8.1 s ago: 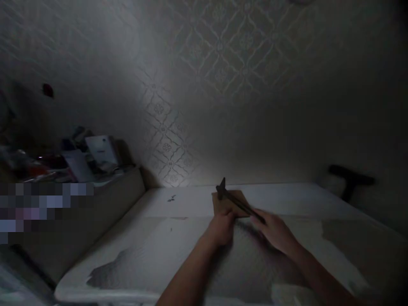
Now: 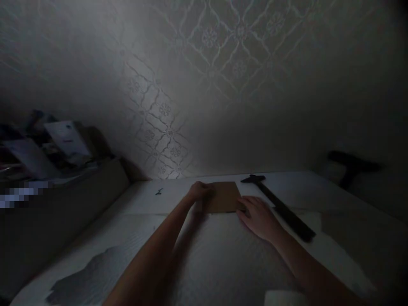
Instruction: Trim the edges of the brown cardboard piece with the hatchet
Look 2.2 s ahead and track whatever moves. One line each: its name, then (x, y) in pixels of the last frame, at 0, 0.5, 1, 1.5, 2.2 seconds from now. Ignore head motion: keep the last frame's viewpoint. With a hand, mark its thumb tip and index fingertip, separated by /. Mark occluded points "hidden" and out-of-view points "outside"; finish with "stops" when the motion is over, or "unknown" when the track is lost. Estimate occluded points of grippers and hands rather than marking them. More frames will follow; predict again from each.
left hand: (213, 190)/(209, 195) (212, 193)/(209, 196) (213, 193)/(211, 196) (209, 188)/(209, 189) (231, 216)/(229, 206)
right hand: (239, 209)/(237, 201) (239, 209)/(237, 201) (239, 209)/(237, 200) (238, 208)/(235, 201) (273, 208)/(277, 194)

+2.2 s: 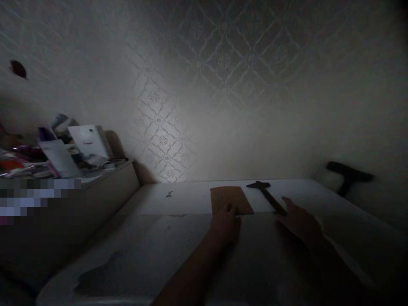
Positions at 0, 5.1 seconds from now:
dark long-handled hammer (hatchet): (277, 206) (244, 205)
right hand: (278, 212)/(281, 199) (247, 216)/(240, 202)

